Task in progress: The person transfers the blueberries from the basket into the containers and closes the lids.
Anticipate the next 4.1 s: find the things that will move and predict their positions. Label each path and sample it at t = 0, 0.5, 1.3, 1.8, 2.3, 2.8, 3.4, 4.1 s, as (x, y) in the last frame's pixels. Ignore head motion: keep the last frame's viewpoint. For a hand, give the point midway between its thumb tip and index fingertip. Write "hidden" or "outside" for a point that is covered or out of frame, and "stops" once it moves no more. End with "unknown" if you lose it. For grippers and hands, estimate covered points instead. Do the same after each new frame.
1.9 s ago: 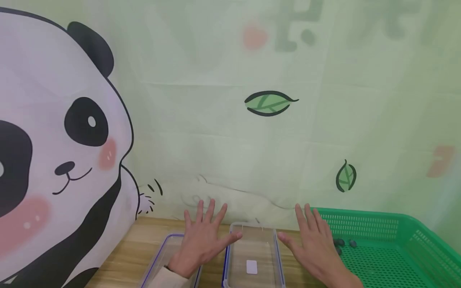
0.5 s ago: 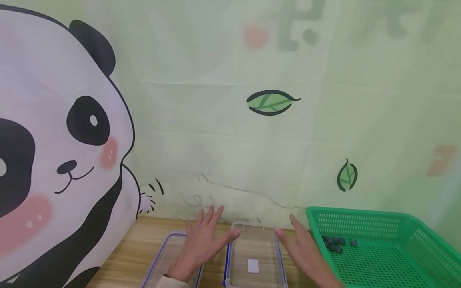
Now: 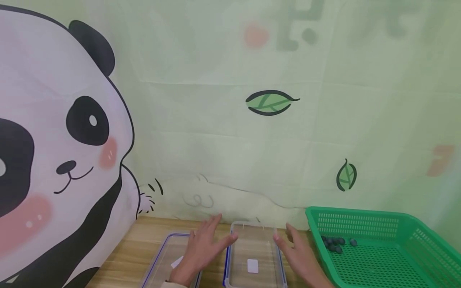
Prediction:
left hand: (227, 216) (230, 223) (230, 234) stops
right hand: (274, 220) (274, 223) (276, 216) (283, 214) (300, 211) (315, 207) (326, 204) (329, 209)

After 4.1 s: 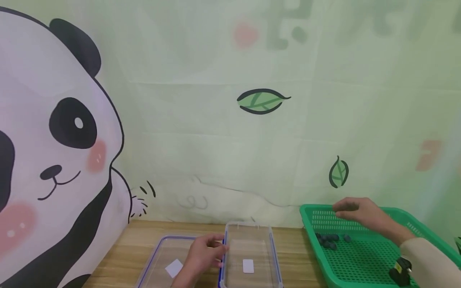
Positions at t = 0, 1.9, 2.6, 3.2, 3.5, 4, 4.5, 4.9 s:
blueberry: (347, 238) hidden (324, 203) (310, 205) (298, 212) (283, 223) (266, 236) (250, 252)

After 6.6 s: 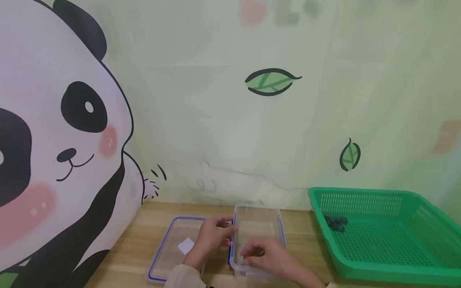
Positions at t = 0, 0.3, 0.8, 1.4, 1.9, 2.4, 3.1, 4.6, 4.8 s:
right hand: (239, 249) (240, 249) (251, 230) (291, 188) (311, 176) (319, 189) (332, 206) unknown

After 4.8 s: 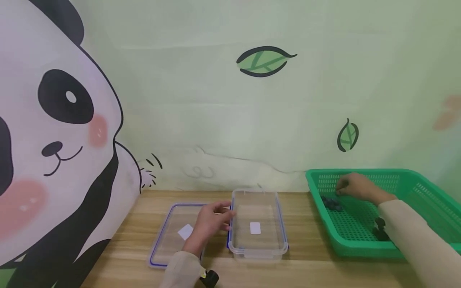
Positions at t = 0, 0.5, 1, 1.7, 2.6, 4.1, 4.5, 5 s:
blueberry: (338, 193) (325, 176) (306, 173) (292, 182) (274, 196) (250, 249) (238, 218) (238, 218)
right hand: (327, 189) (315, 173) (299, 171) (286, 180) (270, 193) (246, 236) (250, 227) (268, 199)

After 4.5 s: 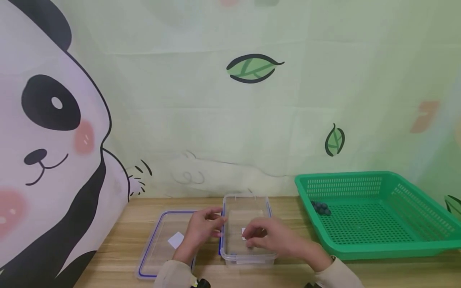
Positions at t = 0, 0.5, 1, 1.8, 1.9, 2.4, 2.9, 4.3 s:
right hand: (242, 233) (259, 203) (281, 182) (303, 177) (304, 178) (310, 189) (313, 198) (314, 198)

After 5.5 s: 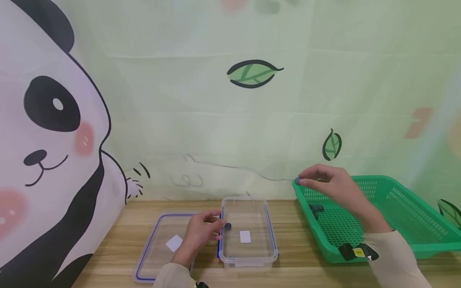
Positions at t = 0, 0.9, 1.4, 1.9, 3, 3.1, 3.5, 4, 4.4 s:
blueberry: (297, 180) (269, 211) (252, 234) (246, 249) (247, 269) stops
right hand: (292, 178) (265, 205) (249, 225) (242, 239) (265, 209) (270, 205) (289, 187) (302, 177) (305, 181)

